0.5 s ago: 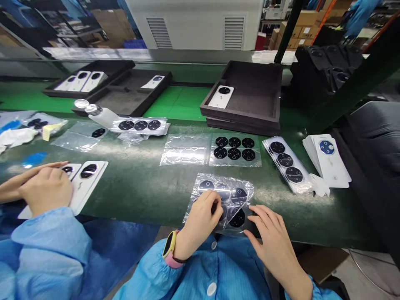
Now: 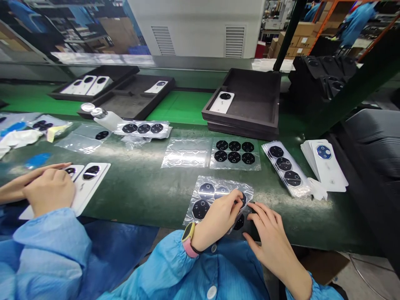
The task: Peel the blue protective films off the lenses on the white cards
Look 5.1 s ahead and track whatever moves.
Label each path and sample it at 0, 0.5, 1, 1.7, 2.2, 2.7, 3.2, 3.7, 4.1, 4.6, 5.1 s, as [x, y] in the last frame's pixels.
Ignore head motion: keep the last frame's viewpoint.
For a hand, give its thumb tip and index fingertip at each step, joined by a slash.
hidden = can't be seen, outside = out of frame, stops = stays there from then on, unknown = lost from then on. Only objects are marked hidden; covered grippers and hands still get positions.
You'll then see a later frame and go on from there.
clear sheet of six black lens covers: [221, 205] [221, 205] [222, 206] [221, 206] [221, 207] [222, 205] [234, 203] [243, 202] [243, 201] stops
clear plastic cover film: [221, 202] [221, 202] [221, 203] [222, 205] [217, 207] [212, 207] [210, 195] [193, 180] [170, 148] [174, 138] [185, 147]
left hand: [239, 202]/[243, 201] [237, 201]/[247, 207] [237, 199]/[252, 205] [233, 198]/[250, 201] [223, 195]/[242, 194] [210, 193]/[222, 187] [187, 180]/[197, 173] [170, 157]/[178, 148] [141, 137]/[151, 124] [134, 125]/[143, 106] [165, 141]/[165, 136]
right hand: [249, 225]/[246, 224] [249, 227]/[246, 222] [249, 224]/[248, 217] [246, 220]/[245, 206] [246, 221]/[245, 208] [242, 223]/[242, 194] [251, 223]/[258, 192] [258, 226]/[265, 195] [261, 226]/[265, 198] [196, 150]/[195, 147] [204, 131]/[206, 130]

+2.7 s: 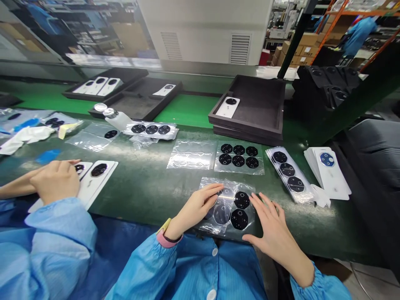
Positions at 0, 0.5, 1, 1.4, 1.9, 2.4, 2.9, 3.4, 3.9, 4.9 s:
clear sheet of six black lens covers: [225, 208] [237, 206] [245, 206] [246, 205] [248, 204] [248, 204] [248, 204] [248, 204] [248, 206] [218, 203]
clear plastic cover film: [217, 209] [216, 197] [201, 181] [182, 151] [187, 141] [192, 150] [192, 154] stops
left hand: [215, 196]/[227, 190] [194, 182]/[203, 175] [180, 158]/[188, 150] [157, 139]/[166, 128] [153, 127]/[162, 110] [173, 142]/[173, 138] [178, 151]/[177, 145] [191, 158]/[194, 147] [196, 191]/[199, 177] [222, 244]/[232, 246]
right hand: [245, 227]/[246, 198] [254, 227]/[263, 197] [261, 230]/[268, 200] [264, 230]/[268, 202] [207, 153]/[203, 150] [211, 135]/[213, 134] [203, 144]/[205, 142] [205, 163]/[204, 162] [229, 184]/[221, 187] [192, 186]/[193, 181]

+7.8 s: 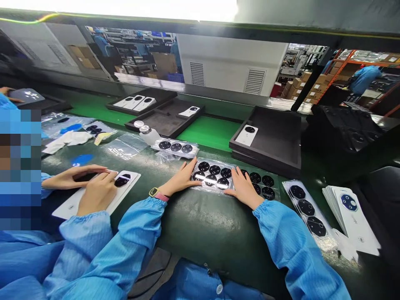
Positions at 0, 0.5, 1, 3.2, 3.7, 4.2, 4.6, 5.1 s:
white phone-back card: hidden hidden [350, 213] [235, 234] [241, 235] [269, 254] [255, 251] [270, 252]
white phone-back card: hidden hidden hidden hidden hidden [259, 243] [246, 244] [249, 246]
blue protective lens film: hidden hidden [352, 202] [235, 226] [247, 223] [267, 235] [253, 228] [266, 227]
left hand: [203, 178]/[201, 160] [202, 176]/[198, 154] [213, 183]/[213, 164] unknown
right hand: [220, 188]/[224, 172] [228, 193]/[233, 171] [348, 218]/[352, 212] [237, 225]/[247, 227] [238, 248]/[262, 216] [259, 256]/[278, 229] [246, 241]/[268, 220] [259, 239]/[280, 224]

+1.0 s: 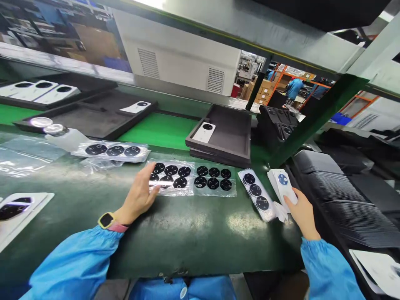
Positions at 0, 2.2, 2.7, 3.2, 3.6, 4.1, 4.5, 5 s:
white phone-back card: [283, 187] [197, 233] [200, 231] [227, 240] [214, 242] [228, 237] [236, 233] [231, 235]
white phone-back card: hidden hidden hidden [218, 233] [204, 238] [208, 240] [210, 239] [207, 240]
white phone-back card: hidden hidden hidden [188, 247] [182, 252] [183, 252] [182, 246] [169, 243]
blue protective lens film: [283, 179] [195, 224] [204, 218] [225, 223] [209, 221] [222, 217] [231, 212] [226, 214]
right hand: [281, 192]/[283, 187] [195, 223]/[207, 222] [194, 245]/[217, 207] [216, 245]/[232, 215] [202, 236]/[221, 210] [215, 229]/[234, 210] [224, 226]/[239, 210] [218, 247]/[230, 223]

